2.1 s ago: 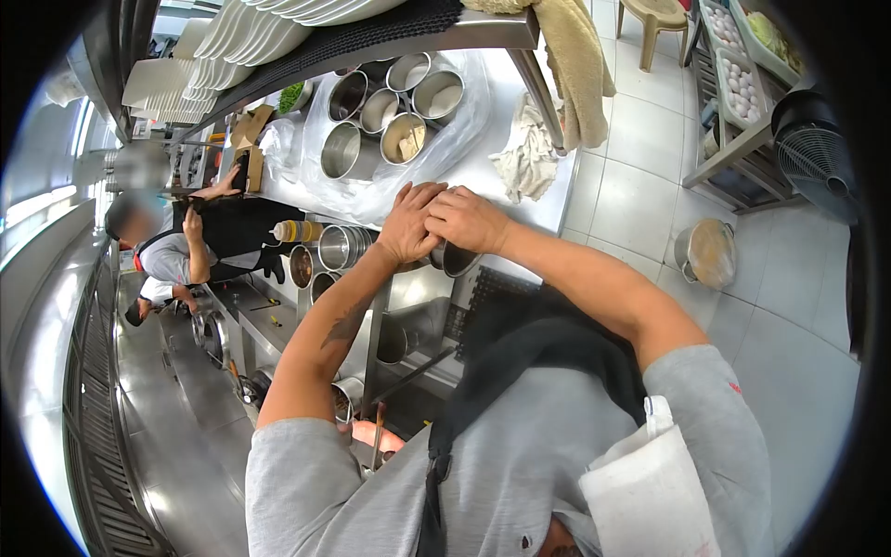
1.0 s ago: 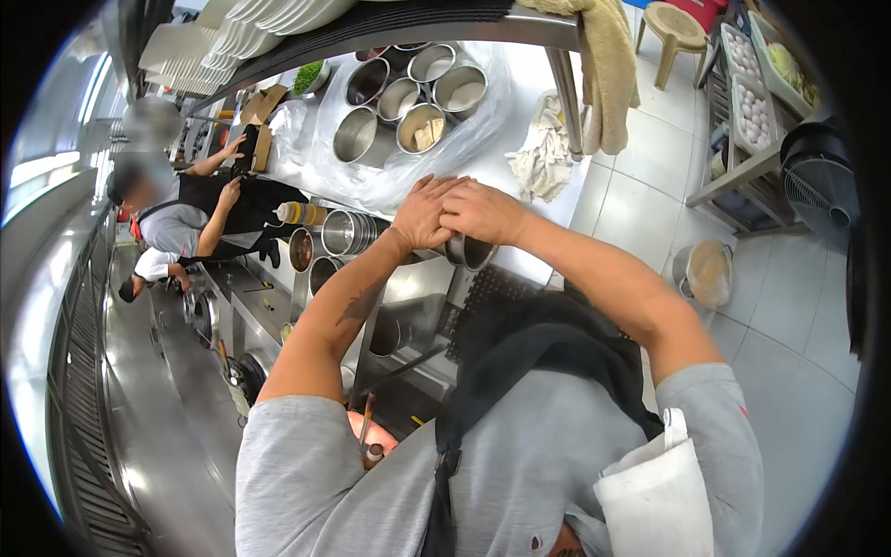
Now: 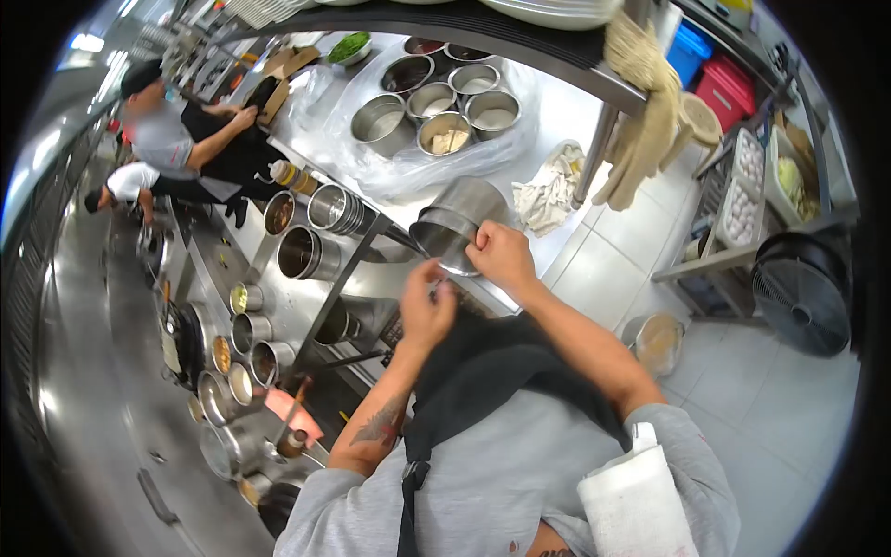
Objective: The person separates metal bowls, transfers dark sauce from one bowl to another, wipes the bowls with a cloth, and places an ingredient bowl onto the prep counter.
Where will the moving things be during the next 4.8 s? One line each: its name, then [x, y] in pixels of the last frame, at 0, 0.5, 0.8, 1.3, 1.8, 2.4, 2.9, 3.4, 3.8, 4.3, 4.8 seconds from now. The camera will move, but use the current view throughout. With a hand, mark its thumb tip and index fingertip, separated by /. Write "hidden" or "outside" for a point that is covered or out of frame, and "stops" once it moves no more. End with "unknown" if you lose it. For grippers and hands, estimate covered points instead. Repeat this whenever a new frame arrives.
steel pot (inner of nested pair): [445, 240] [466, 247] [484, 268] [445, 351] [458, 353] [512, 369] [535, 361] [523, 359] [548, 264] [535, 295] [578, 260]
steel pot (outer of nested pair): [469, 209] [486, 285] [509, 305] [492, 319] [517, 302] [541, 291] [540, 283] [559, 323] [521, 268] [516, 297] [483, 247]
left hand: [447, 284]/[434, 258] [456, 234]/[462, 246] [476, 249]/[480, 264] [440, 320]/[461, 315] [479, 310]/[494, 303] [518, 317]/[529, 308] [526, 307]/[537, 300] [566, 316]/[549, 318] [521, 246]/[510, 217] [511, 263]/[516, 225] [472, 249]/[473, 214]
right hand: [476, 247]/[484, 244] [506, 251]/[512, 223] [533, 265]/[528, 262] [473, 344]/[509, 299] [453, 322]/[505, 286] [492, 342]/[510, 285] [520, 340]/[517, 285] [598, 324]/[594, 264] [512, 272]/[512, 279] [521, 272]/[517, 270] [588, 253]/[584, 247]

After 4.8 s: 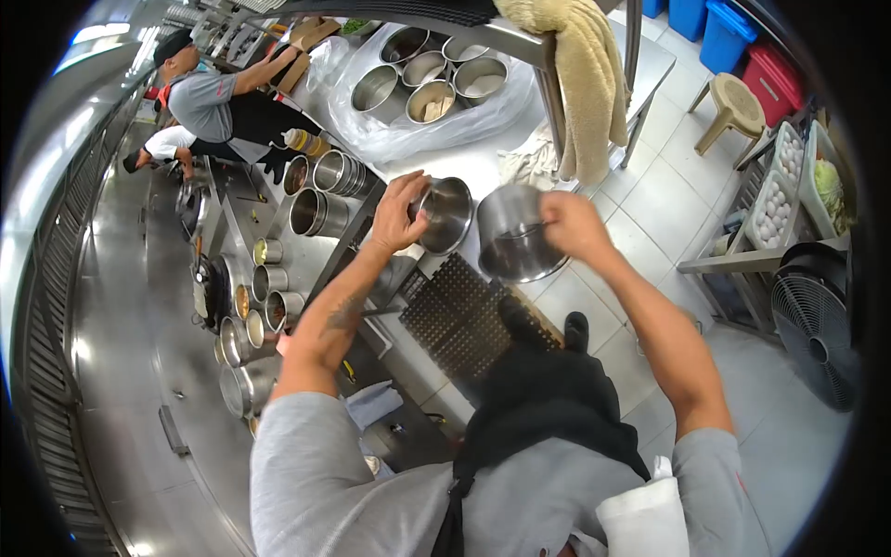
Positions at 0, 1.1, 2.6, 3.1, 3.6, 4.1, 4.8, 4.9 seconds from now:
steel pot (inner of nested pair): [521, 234] [447, 347] [278, 265] [296, 283] stops
steel pot (outer of nested pair): [443, 214] [461, 178] stops
sauce-stained steel pot: [283, 309] [283, 309] [255, 316] [251, 341] [254, 322] [246, 297] [244, 291] [248, 289]
metal sauce spoon: hidden hidden [247, 326] [242, 348] [244, 329] [232, 289] [248, 277] [252, 275]
left hand: [428, 216]/[432, 182] [385, 379]/[385, 375] [253, 335]/[254, 336] [250, 361]/[249, 363] [249, 343]/[249, 346] [234, 311]/[234, 321] [231, 299]/[231, 307] [232, 294]/[232, 299]
right hand: [552, 227]/[548, 221] [464, 337]/[470, 332] [282, 256]/[287, 251] [324, 246]/[345, 252] [403, 258]/[414, 275] [232, 297]/[237, 287] [249, 276]/[251, 273] [253, 276]/[256, 274]

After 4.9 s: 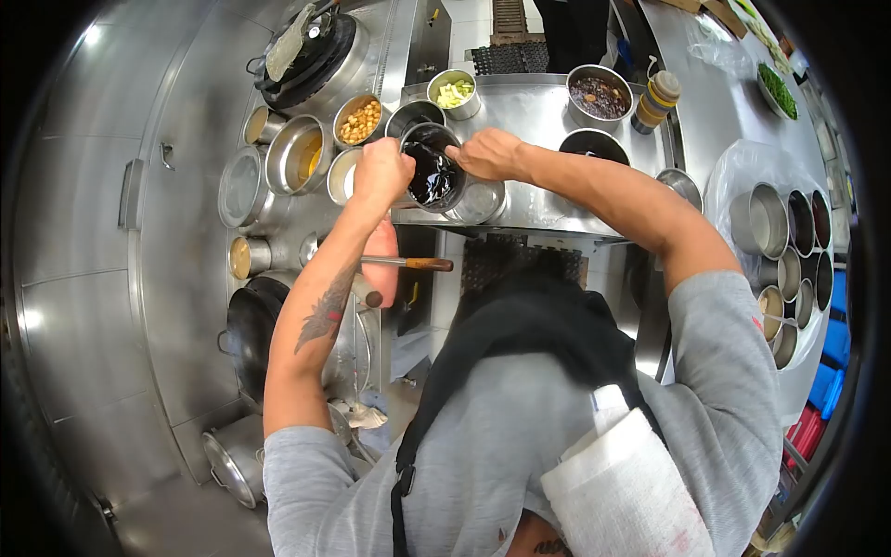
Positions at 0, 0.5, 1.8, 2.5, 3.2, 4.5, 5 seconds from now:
sauce-stained steel pot: [432, 167] [469, 182] [447, 168] [462, 172] [445, 169] [380, 184] [342, 220]
metal sauce spoon: [458, 157] [477, 158] [469, 179] [471, 185] [496, 189] [486, 189] [486, 189]
left hand: [405, 156]/[395, 162] [446, 174]/[439, 173] [427, 170]/[423, 169] [444, 171]/[438, 172] [431, 173]/[425, 173] [348, 223]/[355, 210] [315, 255]/[324, 250]
right hand: [460, 161]/[460, 155] [492, 166]/[485, 155] [515, 186]/[506, 178] [493, 182]/[486, 175] [525, 194]/[514, 189] [522, 239]/[536, 241] [485, 292]/[512, 304]

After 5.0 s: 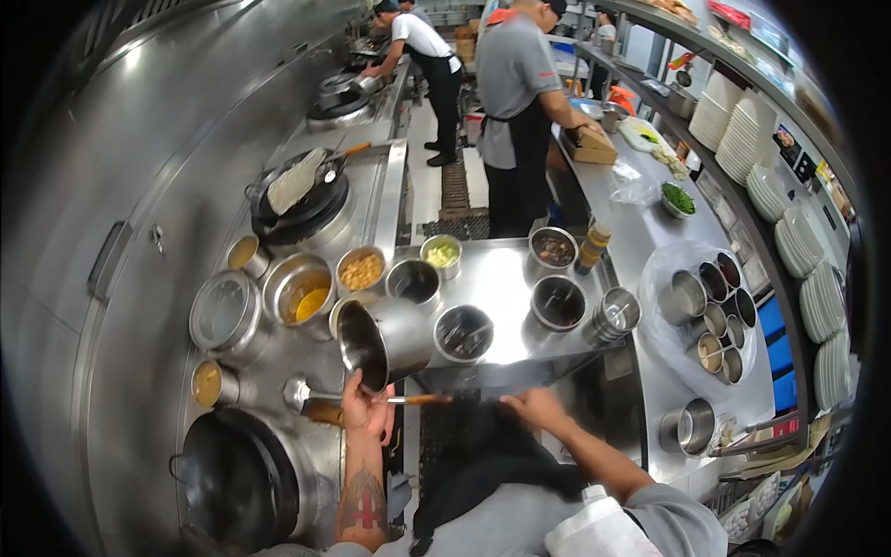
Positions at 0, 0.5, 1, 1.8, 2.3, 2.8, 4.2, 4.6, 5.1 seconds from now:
steel pot (inner of nested pair): [464, 333] [464, 333] [464, 333] [464, 333] [464, 333] [464, 333] [463, 331] [539, 376] [671, 502]
sauce-stained steel pot: [383, 341] [420, 336] [567, 294] stops
metal sauce spoon: [475, 331] [475, 331] [475, 331] [475, 331] [475, 331] hidden hidden hidden [657, 475]
crumpled white cloth: [724, 432] [724, 432] [724, 432] [736, 419] [718, 431] [658, 412] [618, 460] [654, 461] [658, 463]
left hand: [357, 369]/[365, 366] [404, 375]/[407, 364] [545, 294]/[538, 309] [727, 468]/[725, 458] [717, 437]/[725, 418] [445, 337]/[416, 335] [441, 327]/[437, 328] [519, 365]/[508, 364] [671, 482]/[665, 484]
right hand: [503, 400]/[521, 411] [515, 446]/[530, 451] [613, 468]/[615, 476] [754, 431]/[762, 420] [728, 439]/[737, 420] [697, 397]/[670, 377] [652, 452]/[634, 439] [676, 469]/[678, 445] [684, 474]/[674, 472]

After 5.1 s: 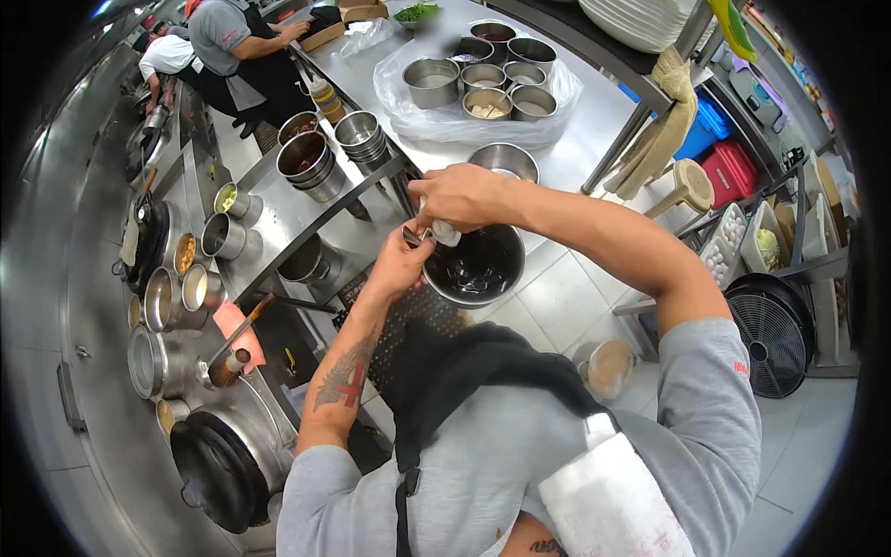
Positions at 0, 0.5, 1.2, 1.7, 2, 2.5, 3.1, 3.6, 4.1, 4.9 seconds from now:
steel pot (inner of nested pair): [473, 260] [408, 184] [409, 174] [363, 205] [334, 256] [373, 215] [391, 63] [432, 100] [444, 104] [450, 107]
metal sauce spoon: [415, 238] [361, 193] [353, 194] [322, 238] [297, 288] [337, 240] [345, 61] [393, 89] [407, 93] hidden
crumpled white cloth: [441, 228] [425, 241] [426, 248] [426, 253] [584, 201] [555, 191] stops
left hand: [437, 236]/[430, 242] [373, 191]/[366, 193] [359, 192]/[351, 183] [320, 228]/[314, 222] [297, 274]/[290, 277] [335, 232]/[326, 236] [361, 70]/[355, 71] [410, 102]/[405, 101] [423, 104]/[415, 103] [476, 73]/[466, 74]
right hand: [445, 218]/[427, 223] [440, 245]/[428, 227] [433, 110]/[412, 124] [470, 223]/[431, 226] [602, 198]/[600, 179] [548, 166]/[548, 155] [429, 133]/[436, 112] [424, 153]/[426, 144] [436, 139]/[441, 135] [558, 88]/[563, 87]

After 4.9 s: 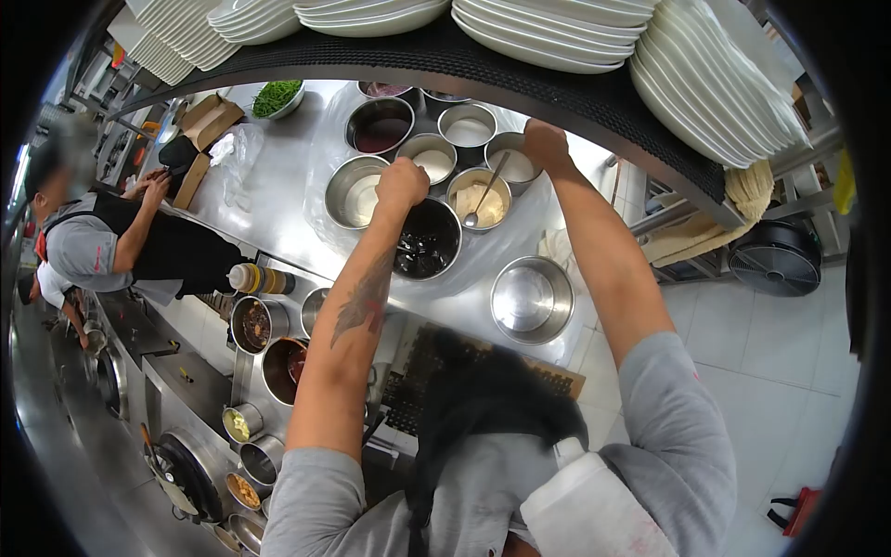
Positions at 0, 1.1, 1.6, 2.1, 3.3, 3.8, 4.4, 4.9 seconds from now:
steel pot (inner of nested pair): [423, 238] [423, 238] [423, 238] [417, 240] [422, 242] [468, 222] [488, 204] [486, 202]
metal sauce spoon: hidden hidden hidden [389, 244] [397, 239] [441, 217] [470, 200] [467, 192]
small steel pot of yellow powder with spoon: [479, 199] [479, 199] [461, 176] [431, 203] stops
small steel pot of off-white seasoning: [430, 160] [446, 130] stops
left hand: [422, 167]/[405, 171] [438, 139]/[436, 133] [439, 165]/[420, 164] [393, 266]/[390, 275] [397, 267]/[393, 274] [435, 240]/[430, 248] [396, 230]/[388, 236] [363, 214]/[375, 214]
right hand: [524, 133]/[527, 127] [522, 124]/[519, 109] [535, 163]/[532, 143] [488, 248]/[479, 229] [473, 188]/[473, 178] [519, 241]/[531, 239] [517, 233]/[523, 199] [495, 224]/[518, 182]

